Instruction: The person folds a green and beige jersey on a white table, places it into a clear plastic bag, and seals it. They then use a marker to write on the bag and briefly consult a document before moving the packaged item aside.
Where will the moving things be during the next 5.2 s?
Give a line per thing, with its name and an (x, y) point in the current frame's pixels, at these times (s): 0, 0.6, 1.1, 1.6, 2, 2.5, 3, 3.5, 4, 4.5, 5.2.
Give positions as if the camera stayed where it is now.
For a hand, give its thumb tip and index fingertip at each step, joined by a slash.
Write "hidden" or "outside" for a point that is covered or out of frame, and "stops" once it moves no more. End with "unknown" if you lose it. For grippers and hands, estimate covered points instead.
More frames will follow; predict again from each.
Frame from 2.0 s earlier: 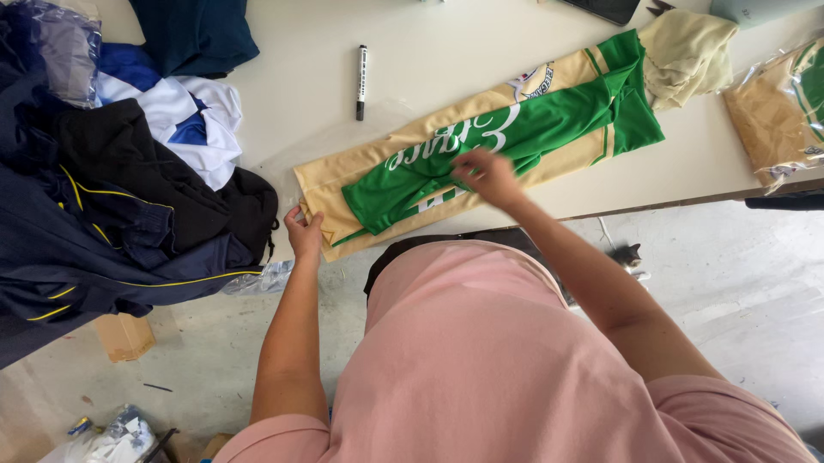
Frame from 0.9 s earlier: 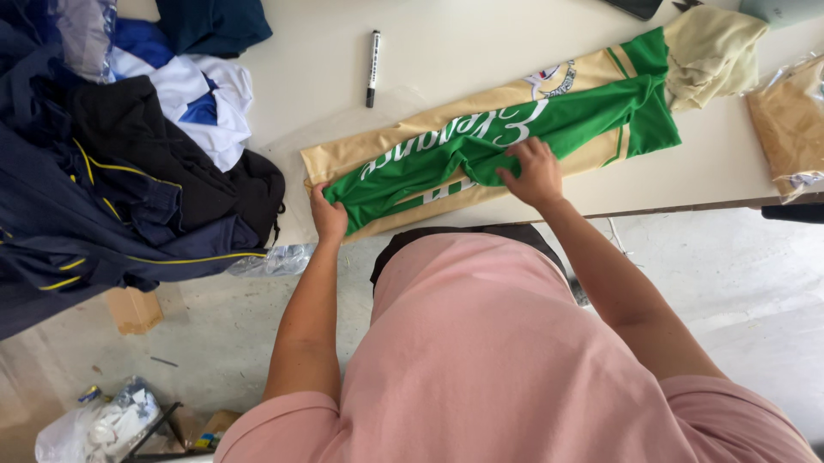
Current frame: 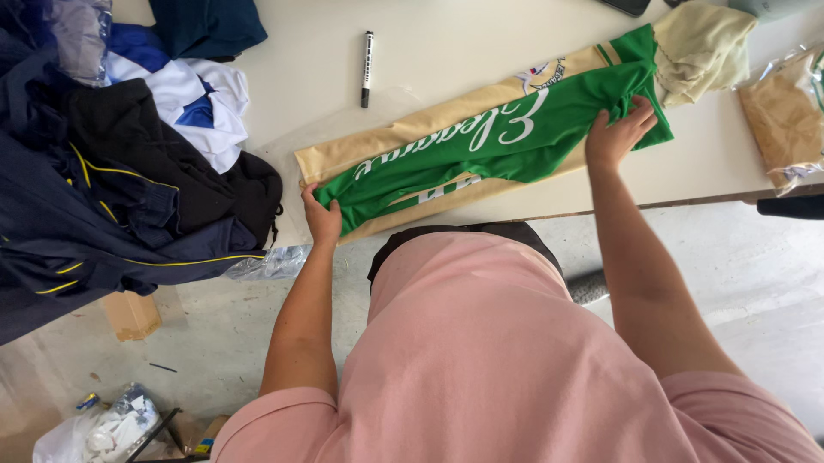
green and beige jersey: (487, 139) (487, 137) (523, 125) (534, 123) (528, 128) (530, 137) (541, 136) (564, 126) (526, 128) (526, 136) (517, 145)
left hand: (334, 201)/(313, 185) (335, 206)/(313, 208) (436, 181)/(419, 163) (418, 184)/(406, 177) (421, 184)/(403, 183) (466, 179)/(463, 163) (575, 191)/(571, 171) (536, 192)/(528, 146) (479, 154)/(443, 148) (469, 151)/(465, 157) (456, 164)/(451, 159)
right hand: (602, 113)/(629, 97) (495, 164)/(498, 133) (457, 170)/(449, 163) (491, 151)/(494, 143) (505, 147)/(512, 133) (485, 152)/(471, 152) (580, 146)/(576, 140) (616, 128)/(624, 121) (611, 137)/(619, 135) (603, 134)/(607, 132) (541, 95)/(548, 94)

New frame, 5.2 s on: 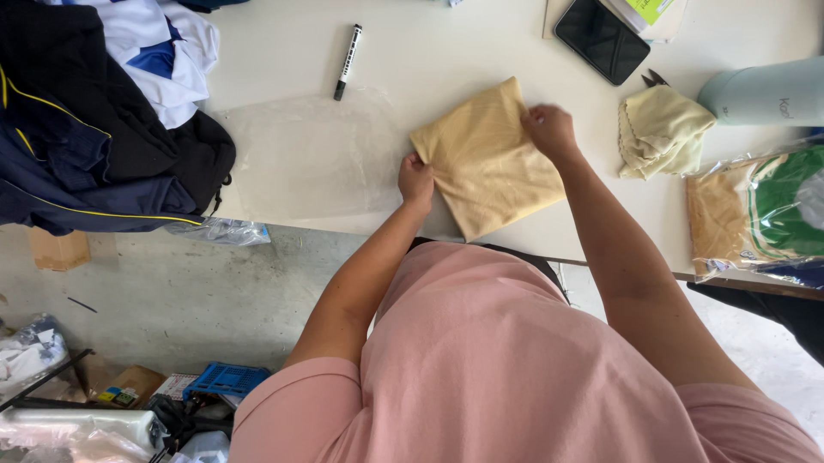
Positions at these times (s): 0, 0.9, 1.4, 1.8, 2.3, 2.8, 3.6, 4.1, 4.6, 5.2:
green and beige jersey: (489, 159) (490, 166) (568, 193) (564, 197) (564, 197) (565, 205) (490, 205) (484, 195) (492, 183) (486, 180)
clear plastic bag: (309, 157) (316, 154) (423, 102) (417, 99) (404, 101) (407, 101) (396, 96) (402, 85) (392, 93) (386, 98)
left hand: (427, 163)/(424, 157) (408, 158)/(395, 138) (486, 186)/(494, 165) (475, 166)/(481, 140) (431, 142)/(437, 126) (366, 94)/(354, 79) (446, 137)/(443, 134) (444, 137)/(444, 133) (424, 176)/(390, 155) (411, 186)/(388, 182)
right hand: (523, 117)/(529, 118) (524, 148)/(546, 139) (613, 195)/(617, 196) (597, 199)/(601, 186) (599, 200)/(599, 178) (600, 214)/(596, 185) (508, 195)/(494, 167) (500, 176)/(506, 163) (503, 161)/(508, 125) (490, 131)/(505, 92)

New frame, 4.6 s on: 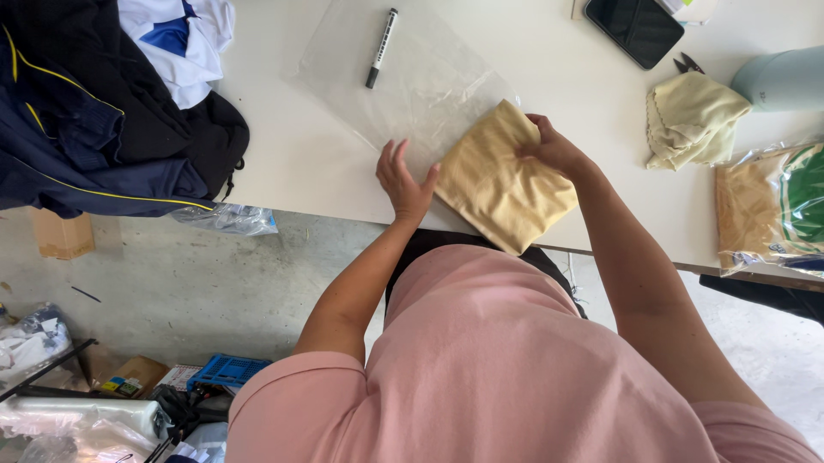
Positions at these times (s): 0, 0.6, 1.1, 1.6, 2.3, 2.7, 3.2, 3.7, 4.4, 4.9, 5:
clear plastic bag: (406, 80) (391, 77) (388, 74) (388, 91) (386, 98) (398, 100) (398, 101) (402, 105) (389, 115) (405, 111) (407, 109)
left hand: (436, 167)/(403, 144) (420, 177)/(396, 172) (424, 171)/(419, 173) (430, 164)/(419, 162) (423, 151)/(435, 157) (450, 153)/(432, 148) (443, 157)/(438, 156) (454, 163)/(442, 155) (444, 157)/(445, 155) (457, 173)/(446, 163) (459, 172)/(446, 161)
right hand: (517, 155)/(523, 119) (505, 124)/(522, 85) (514, 113)/(524, 111) (513, 118)/(522, 108) (521, 107)/(534, 106) (525, 115)/(525, 102) (529, 109)/(540, 105) (543, 99)/(548, 92) (469, 133)/(471, 127) (547, 111)/(552, 88) (546, 112)/(553, 103)

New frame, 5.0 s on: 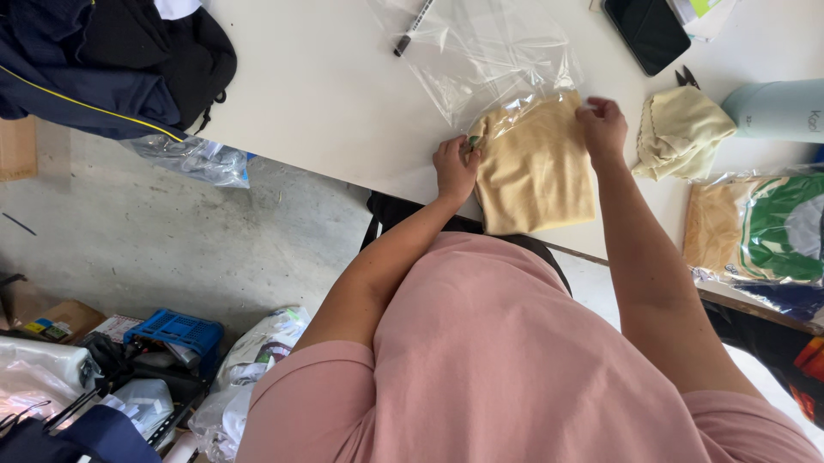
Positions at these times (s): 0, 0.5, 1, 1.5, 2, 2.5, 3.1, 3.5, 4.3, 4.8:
green and beige jersey: (534, 163) (538, 164) (538, 157) (527, 161) (539, 158) (545, 164) (532, 142) (528, 137) (498, 122) (503, 120)
clear plastic bag: (487, 62) (483, 59) (483, 59) (483, 59) (471, 49) (478, 52) (514, 50) (523, 98) (502, 87) (512, 86)
left hand: (477, 152)/(467, 138) (485, 158)/(465, 158) (490, 154)/(487, 157) (500, 154)/(497, 159) (486, 133)/(497, 116) (500, 124)/(513, 103) (486, 129)/(440, 93) (502, 163)/(513, 167) (464, 184)/(452, 164) (470, 190)/(461, 183)
right hand: (580, 109)/(589, 101) (569, 148)/(574, 148) (566, 142)/(583, 126) (510, 172)/(525, 136) (533, 155)/(526, 127) (529, 156)/(532, 139) (535, 148)/(569, 145) (521, 134)/(560, 125) (548, 176)/(558, 158) (520, 184)/(508, 190)

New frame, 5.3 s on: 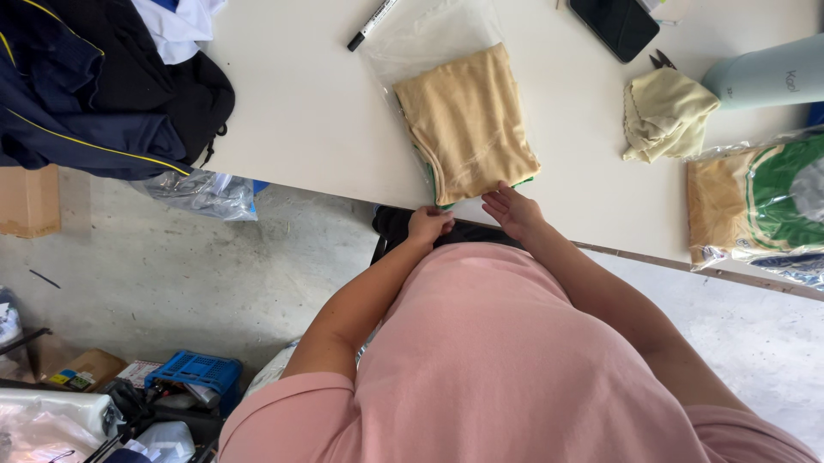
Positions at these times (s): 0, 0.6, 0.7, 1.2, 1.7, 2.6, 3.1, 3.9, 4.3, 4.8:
green and beige jersey: (467, 125) (463, 118) (462, 118) (440, 96) (433, 76) (433, 95) (442, 118) stops
clear plastic bag: (451, 93) (443, 88) (444, 89) (448, 104) (444, 93) (442, 108) (444, 129) (446, 127) (446, 124) (443, 120)
left hand: (453, 209)/(447, 210) (490, 235)/(497, 201) (492, 238)/(498, 198) (497, 245)/(501, 207) (496, 246)/(501, 210) (441, 213)/(448, 204) (403, 224)/(397, 216) (408, 208)/(404, 208) (397, 192)/(395, 197) (398, 178)/(394, 184)
right hand: (502, 182)/(494, 184) (515, 170)/(509, 169) (510, 170)/(506, 169) (493, 151)/(490, 146) (458, 138)/(454, 136) (534, 138)/(530, 131) (526, 192)/(522, 186) (519, 192)/(524, 175) (522, 157)/(521, 164) (509, 137)/(516, 147)

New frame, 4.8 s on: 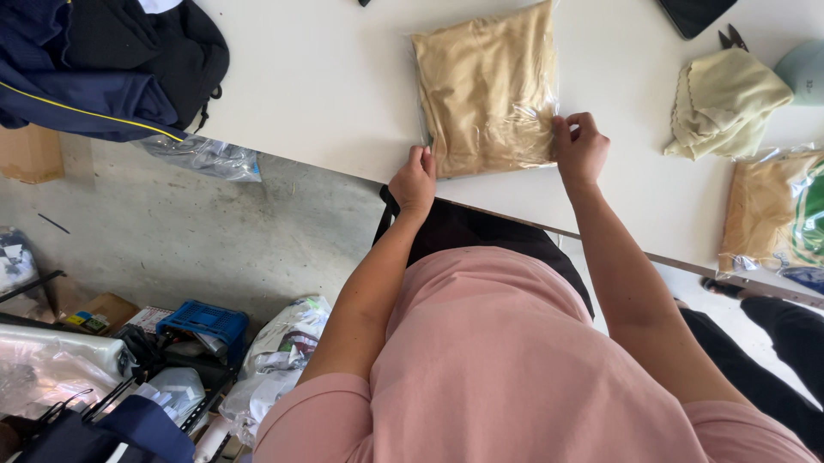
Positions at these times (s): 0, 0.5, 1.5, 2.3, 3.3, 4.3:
green and beige jersey: (487, 90) (487, 94) (508, 119) (514, 109) (519, 102) (517, 92)
clear plastic bag: (487, 90) (487, 94) (508, 119) (514, 109) (519, 102) (517, 92)
black and white marker: (364, 3) (364, 3) (364, 3) (364, 3) (574, 142) (540, 16)
left hand: (429, 151)/(425, 156) (430, 190)/(446, 161) (485, 105)/(476, 69) (507, 108)/(522, 72) (535, 197)/(523, 192) (477, 80)/(445, 68)
right hand: (558, 118)/(564, 130) (551, 171)/(551, 146) (541, 82)/(561, 44) (498, 164)/(512, 124) (546, 160)/(553, 173) (527, 85)/(541, 96)

